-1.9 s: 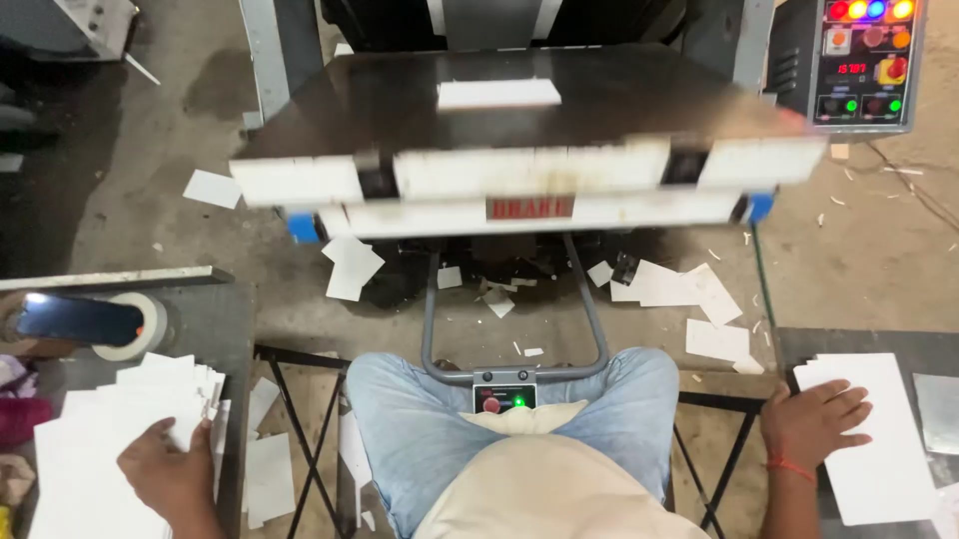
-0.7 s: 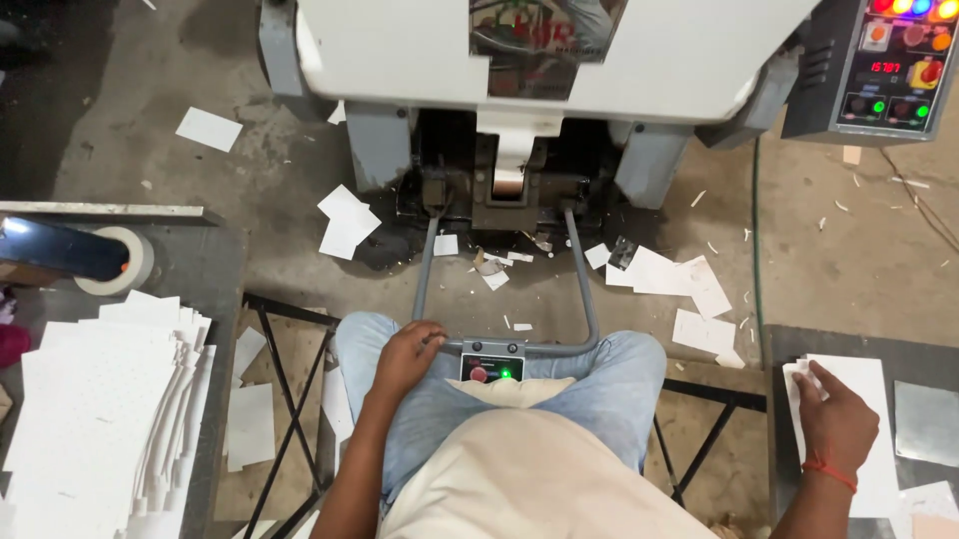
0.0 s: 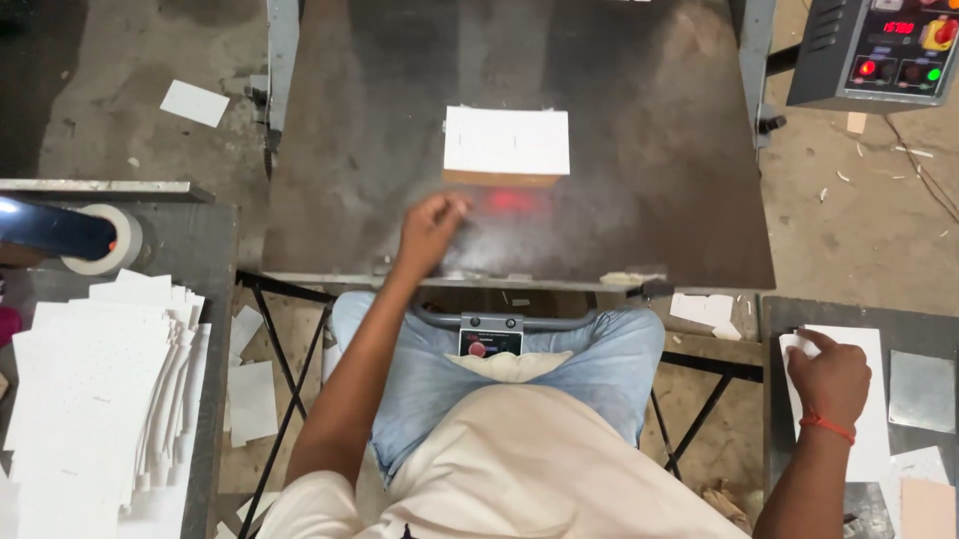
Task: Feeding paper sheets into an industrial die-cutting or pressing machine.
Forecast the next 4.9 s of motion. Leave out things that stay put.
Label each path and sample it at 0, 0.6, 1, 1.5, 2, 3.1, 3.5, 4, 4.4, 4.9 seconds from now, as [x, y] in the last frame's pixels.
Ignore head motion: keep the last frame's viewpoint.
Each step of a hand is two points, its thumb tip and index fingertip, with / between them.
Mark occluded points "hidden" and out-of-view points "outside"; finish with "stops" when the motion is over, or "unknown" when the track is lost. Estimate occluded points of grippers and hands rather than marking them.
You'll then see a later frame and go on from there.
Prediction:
white paper sheet: [506, 141] [502, 140] [182, 281] [87, 386] stops
white paper sheet: [842, 401] [850, 386] [640, 225] [511, 155] [504, 144] hidden hidden hidden [506, 81] [513, 131]
white paper sheet: hidden hidden [843, 399] [843, 399] [843, 399] [843, 399] [843, 399] [831, 392] [833, 402] [848, 372]
left hand: [461, 208]/[466, 208] [441, 170]/[439, 170] [145, 360]/[94, 361] [130, 459]/[110, 461] [175, 380]/[145, 381] [185, 371]/[110, 380] [246, 315]/[231, 310] [481, 324]/[482, 316] [453, 225]/[459, 223] [462, 135]/[461, 141]
right hand: [792, 349]/[803, 334] [815, 367]/[838, 369] [604, 234]/[606, 212] [486, 179]/[475, 164] [496, 156]/[493, 145] [770, 227]/[812, 219] [788, 373]/[832, 377] [805, 394]/[810, 400] [789, 409]/[825, 405] [837, 383]/[841, 371]

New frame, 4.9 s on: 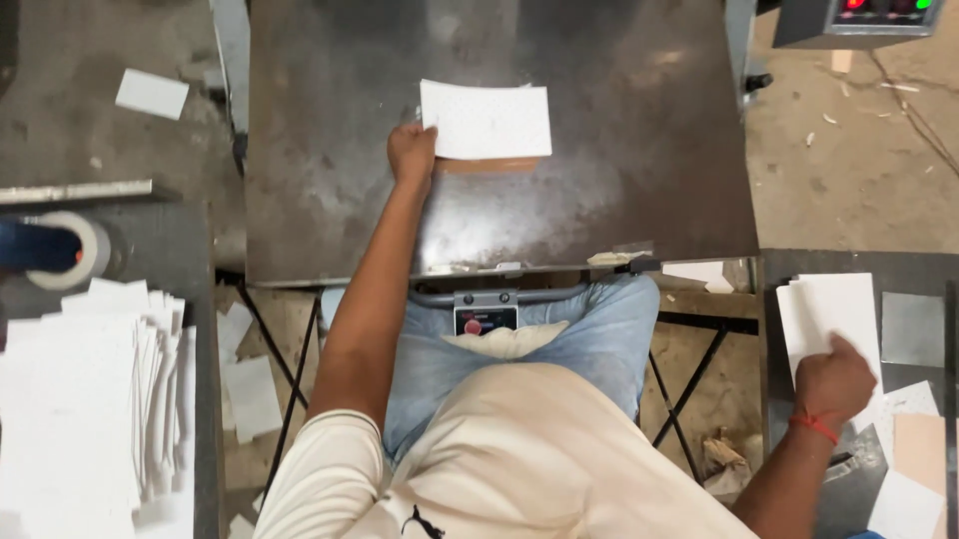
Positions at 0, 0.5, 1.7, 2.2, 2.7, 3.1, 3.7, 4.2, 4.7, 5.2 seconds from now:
white paper sheet: [485, 121] [233, 242] [68, 426] [68, 426] [68, 426] [68, 426] [68, 426] [68, 426] [68, 426] hidden
white paper sheet: [833, 344] [530, 159] [474, 134] [498, 107] hidden hidden hidden [492, 69] [482, 126] [78, 433]
white paper sheet: hidden [839, 361] [839, 361] [839, 361] [839, 361] [834, 390] [834, 361] [897, 322] [587, 123] [483, 127]
left hand: [433, 128]/[432, 134] [191, 309]/[138, 304] [129, 433]/[101, 441] unknown
right hand: [823, 356]/[826, 343] [532, 189]/[522, 174] [461, 161]/[467, 147] [820, 246]/[846, 241] [775, 343]/[803, 337] [799, 358]/[809, 366] [797, 377]/[811, 378] [900, 371]/[889, 376] [597, 168]/[591, 151] [494, 160]/[481, 146]

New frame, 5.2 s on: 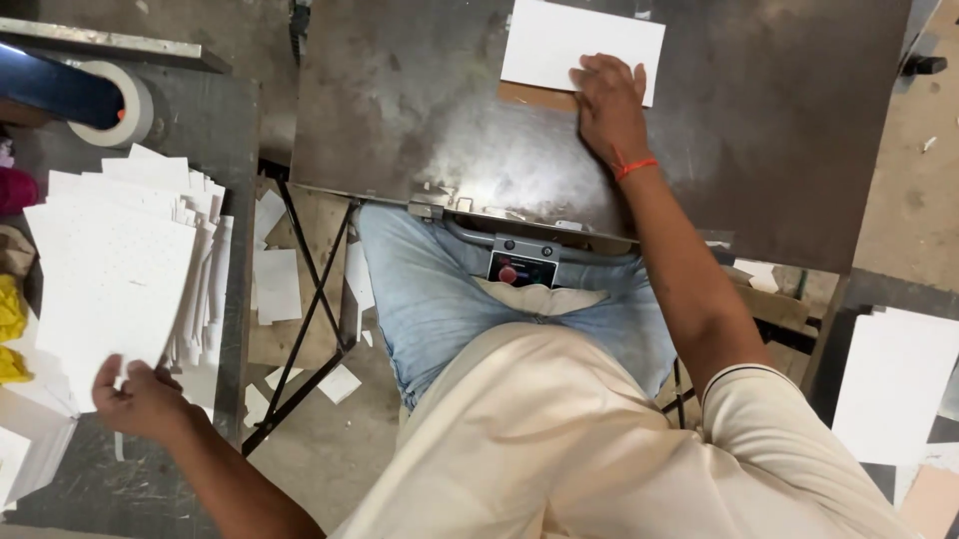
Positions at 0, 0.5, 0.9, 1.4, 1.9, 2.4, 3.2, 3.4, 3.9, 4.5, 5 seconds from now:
white paper sheet: [581, 52] [581, 63] [579, 63] [588, 55] outside hidden hidden hidden [596, 47] [159, 243] [119, 281]
white paper sheet: [892, 389] [892, 389] [892, 389] [892, 389] [892, 389] [892, 389] [922, 398] [908, 385] outside [587, 65] [578, 42]
left hand: [136, 365]/[106, 357] [159, 338]/[127, 342] [188, 304]/[124, 316] [190, 334]/[134, 308] [215, 227]/[180, 193] [430, 216]/[432, 208] [496, 226]/[497, 225] [538, 180]/[530, 185] [533, 32]/[526, 43] [155, 310]/[94, 311] [155, 349]/[120, 351]
right hand: [582, 97]/[571, 76] [574, 93]/[574, 84] [561, 92]/[581, 74] [561, 85]/[581, 46] [830, 259]/[857, 232] [819, 364]/[851, 381] [856, 408]/[870, 417] [869, 426]/[868, 425] [915, 295]/[891, 296] [616, 109]/[595, 87] [602, 92]/[586, 67]

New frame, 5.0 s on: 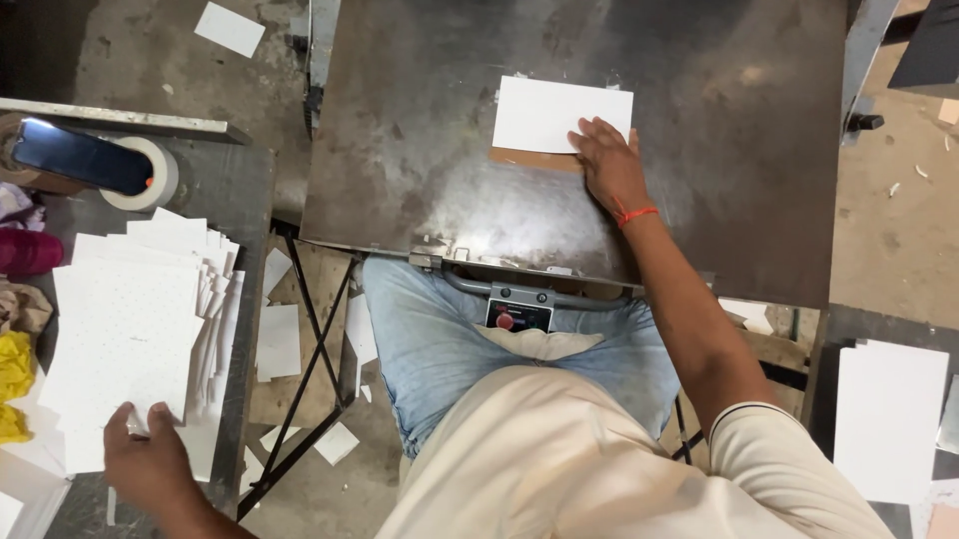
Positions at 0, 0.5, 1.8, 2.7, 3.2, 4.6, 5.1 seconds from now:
white paper sheet: [127, 344] [117, 366] [117, 366] [117, 366] [117, 366] hidden hidden
white paper sheet: [562, 117] [554, 115] hidden hidden [598, 19] [140, 343] [119, 346]
white paper sheet: [889, 422] [889, 422] [889, 422] [923, 460] [917, 453] [569, 123] [564, 109]
left hand: [159, 413]/[125, 416] [197, 374]/[160, 384] [487, 269]/[493, 268] [483, 269]/[487, 271] [507, 119]/[514, 127] [171, 398]/[136, 405] [205, 325]/[166, 317]
right hand: [587, 158]/[570, 136] [538, 144]/[572, 132] [831, 360]/[862, 374] [850, 383]/[874, 363] [858, 382]/[893, 376] [560, 155]/[544, 133] [553, 141]/[546, 128]

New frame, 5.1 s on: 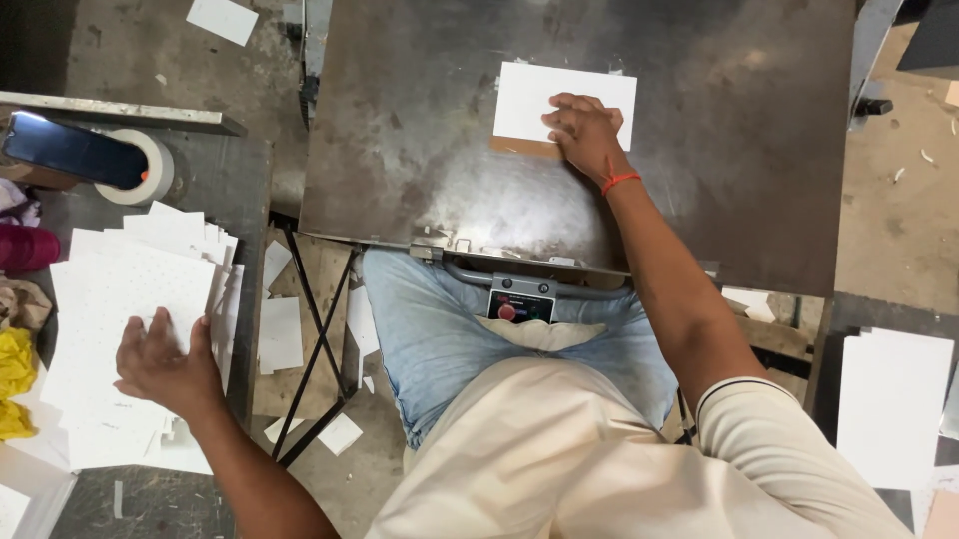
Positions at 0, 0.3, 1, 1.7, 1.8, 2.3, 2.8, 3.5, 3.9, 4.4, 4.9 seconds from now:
white paper sheet: [563, 106] [566, 115] outside hidden hidden hidden [602, 47] [460, 103] [106, 335] [123, 345] [123, 345]
white paper sheet: [892, 409] [892, 409] [892, 409] [892, 409] [904, 427] [896, 411] [912, 440] [727, 159] [567, 123] [562, 117] [561, 118]
left hand: [208, 323]/[170, 316] [214, 323]/[176, 311] [202, 327]/[153, 335] [514, 295]/[517, 289] [504, 287]/[507, 283] [492, 278]/[495, 278] [540, 22]/[543, 28] [400, 151]/[393, 141] [99, 407]/[51, 404] [135, 361]/[123, 361] [152, 330]/[136, 336]
right hand: [552, 139]/[545, 126] [554, 143]/[551, 131] [856, 327]/[889, 336] [859, 391]/[886, 395] [873, 404]/[885, 418] [846, 425]/[863, 429] [849, 452]/[865, 450] [738, 218]/[730, 199] [582, 162]/[564, 142] [559, 153]/[559, 138] [540, 144]/[564, 117]

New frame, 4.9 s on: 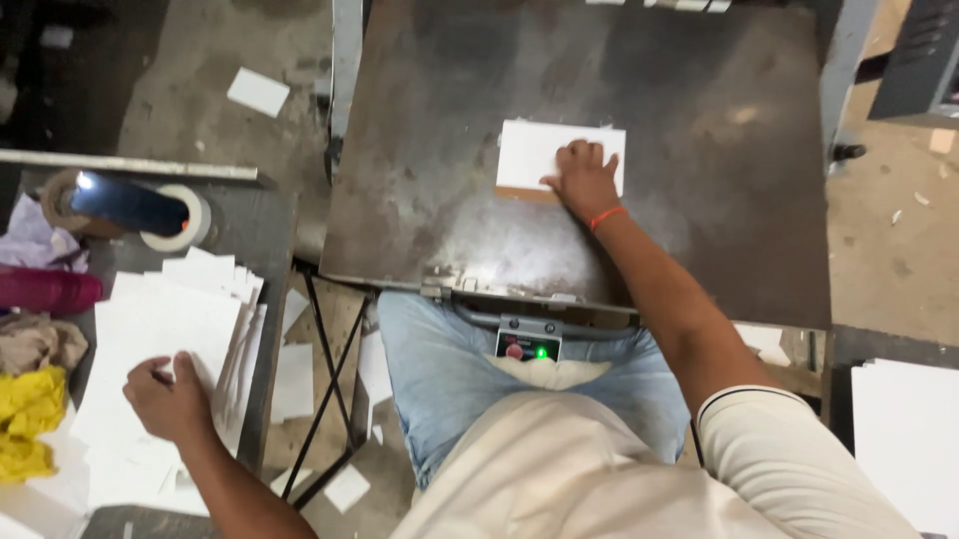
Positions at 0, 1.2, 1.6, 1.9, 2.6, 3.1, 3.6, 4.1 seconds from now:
white paper sheet: [560, 157] hidden hidden hidden [578, 115] [503, 153] [168, 381] [148, 380]
white paper sheet: [911, 442] [911, 442] [936, 427] [943, 438] [941, 264] [624, 166] [555, 145] [551, 148]
left hand: [184, 359]/[169, 365] [213, 353]/[177, 362] [467, 311]/[467, 303] [556, 344]/[556, 335] [518, 122]/[519, 125] [449, 195]/[445, 200] [162, 461]/[172, 451] [153, 485]/[156, 488]
right hand: [543, 182]/[564, 157] [858, 392]/[898, 410] [862, 395]/[878, 408] [876, 409]/[886, 427] [917, 314]/[899, 322] [631, 196]/[622, 177] [562, 180]/[551, 168] [545, 176]/[550, 168]

